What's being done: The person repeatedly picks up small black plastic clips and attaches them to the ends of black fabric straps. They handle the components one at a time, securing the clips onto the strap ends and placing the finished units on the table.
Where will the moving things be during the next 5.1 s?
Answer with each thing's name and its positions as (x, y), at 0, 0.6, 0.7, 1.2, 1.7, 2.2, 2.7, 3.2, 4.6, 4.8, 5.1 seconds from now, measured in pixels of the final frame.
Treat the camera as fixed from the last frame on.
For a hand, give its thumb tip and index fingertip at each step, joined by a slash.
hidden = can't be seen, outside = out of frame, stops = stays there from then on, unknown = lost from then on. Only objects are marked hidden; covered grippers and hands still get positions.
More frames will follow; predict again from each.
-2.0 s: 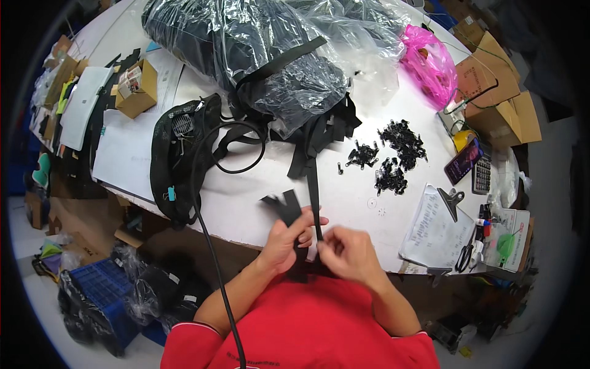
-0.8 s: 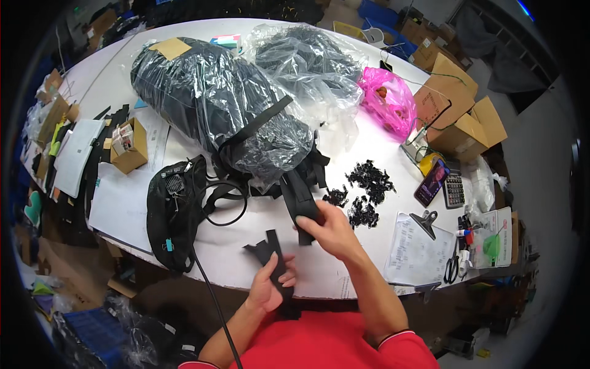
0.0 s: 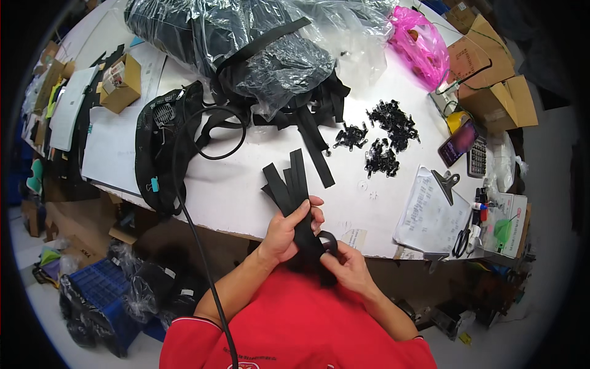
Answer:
bundle of black fabric straps: (301, 221) (306, 219) (306, 220) (296, 246) (291, 213) (286, 216) (298, 213) (300, 218) (289, 205) (260, 210) (303, 223)
left hand: (305, 201)/(318, 201) (306, 210)/(329, 207) (313, 210)/(329, 208) (310, 242)/(318, 246) (299, 199)/(314, 200) (287, 196)/(303, 199) (291, 188)/(318, 192) (305, 202)/(322, 208) (276, 175)/(294, 179) (261, 188)/(279, 195) (318, 222)/(326, 218)
right hand: (323, 255)/(327, 258) (328, 248)/(323, 246) (322, 262)/(320, 263) (295, 214)/(287, 198) (324, 240)/(328, 233) (317, 142)/(330, 135) (315, 238)/(322, 240) (346, 202)/(351, 199) (366, 257)/(362, 252) (390, 247)/(377, 248) (348, 229)/(342, 220)

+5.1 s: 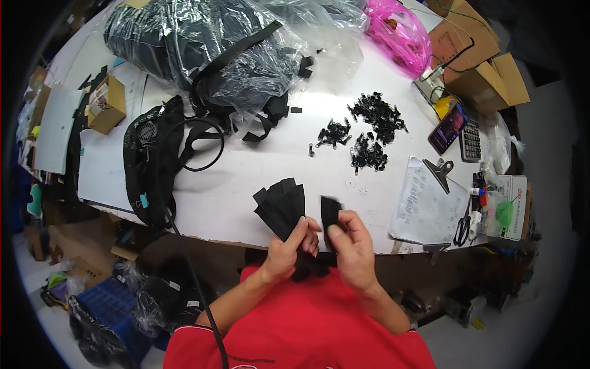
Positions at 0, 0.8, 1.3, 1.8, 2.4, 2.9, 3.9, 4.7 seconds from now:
bundle of black fabric straps: (291, 226) (246, 237) (285, 219) (300, 226) (250, 239) (296, 227) (285, 254) (272, 219)
left hand: (306, 224)/(316, 219) (261, 234)/(272, 234) (295, 204)/(297, 191) (322, 231)/(321, 216) (266, 243)/(291, 237) (324, 239)/(322, 222) (289, 247)/(287, 238) (272, 218)/(301, 224)
right hand: (337, 228)/(330, 220) (279, 133)/(282, 125) (324, 256)/(321, 265) (319, 215)/(319, 213) (348, 214)/(339, 213) (326, 255)/(327, 249) (297, 238)/(298, 229) (334, 255)/(333, 249)

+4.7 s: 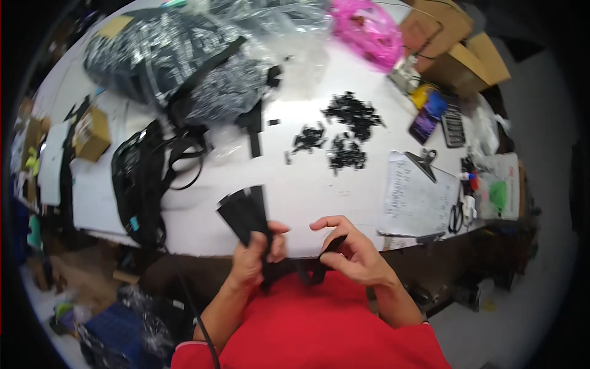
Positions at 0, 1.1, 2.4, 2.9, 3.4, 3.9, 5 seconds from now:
bundle of black fabric straps: (254, 229) (241, 249) (245, 275) (300, 239) (310, 245) (316, 251) (302, 246)
black fabric strap: (321, 263) (349, 244) (317, 273) (322, 257) (329, 262) (328, 268) (324, 266)
small black clip: hidden hidden hidden (341, 222) (338, 239) (334, 244) (331, 244)
left hand: (254, 228)/(283, 231) (267, 253)/(267, 248) (280, 268)/(276, 263) (323, 242)/(321, 236) (331, 246)/(327, 238) (329, 250)/(325, 239) (318, 246)/(324, 234)
right hand: (318, 258)/(317, 253) (397, 237)/(401, 234) (340, 166)/(346, 164) (347, 222)/(347, 216) (343, 244)/(350, 232) (342, 245)/(344, 240) (332, 249)/(331, 247)

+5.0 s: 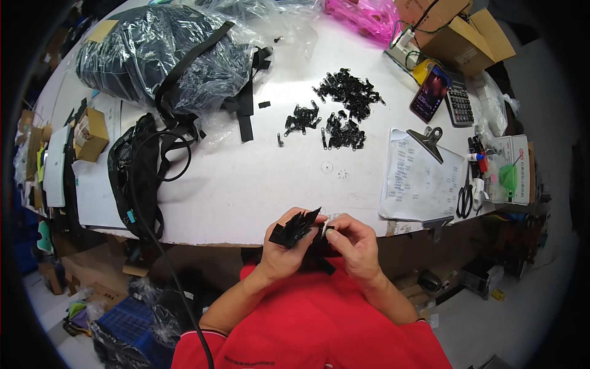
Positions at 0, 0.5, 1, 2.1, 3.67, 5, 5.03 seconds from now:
bundle of black fabric straps: (297, 232) (296, 235) (297, 235) (294, 250) (304, 246) (299, 228) (299, 228)
black fabric strap: (319, 253) (318, 254) (319, 253) (320, 254) (399, 198) stops
left hand: (314, 232)/(320, 219) (312, 231)/(318, 220) (313, 229)/(318, 220) (308, 236)/(306, 228) (311, 229)/(311, 223) (321, 233)/(319, 218) (321, 234)/(319, 219)
right hand: (329, 234)/(328, 232) (324, 232)/(324, 231) (319, 231)/(322, 232) (318, 235)/(321, 228) (324, 230)/(322, 220) (339, 225)/(338, 214) (339, 227)/(338, 215)

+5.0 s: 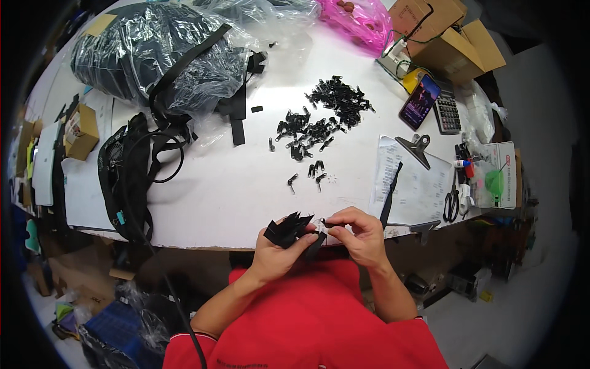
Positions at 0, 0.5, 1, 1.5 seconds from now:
bundle of black fabric straps: (289, 232) (295, 242) (299, 244) (297, 248)
small black clip: (325, 223) (324, 238) stops
right hand: (330, 230)/(328, 219) (329, 240)/(329, 230) (326, 247)/(330, 235) (327, 245)/(328, 238)

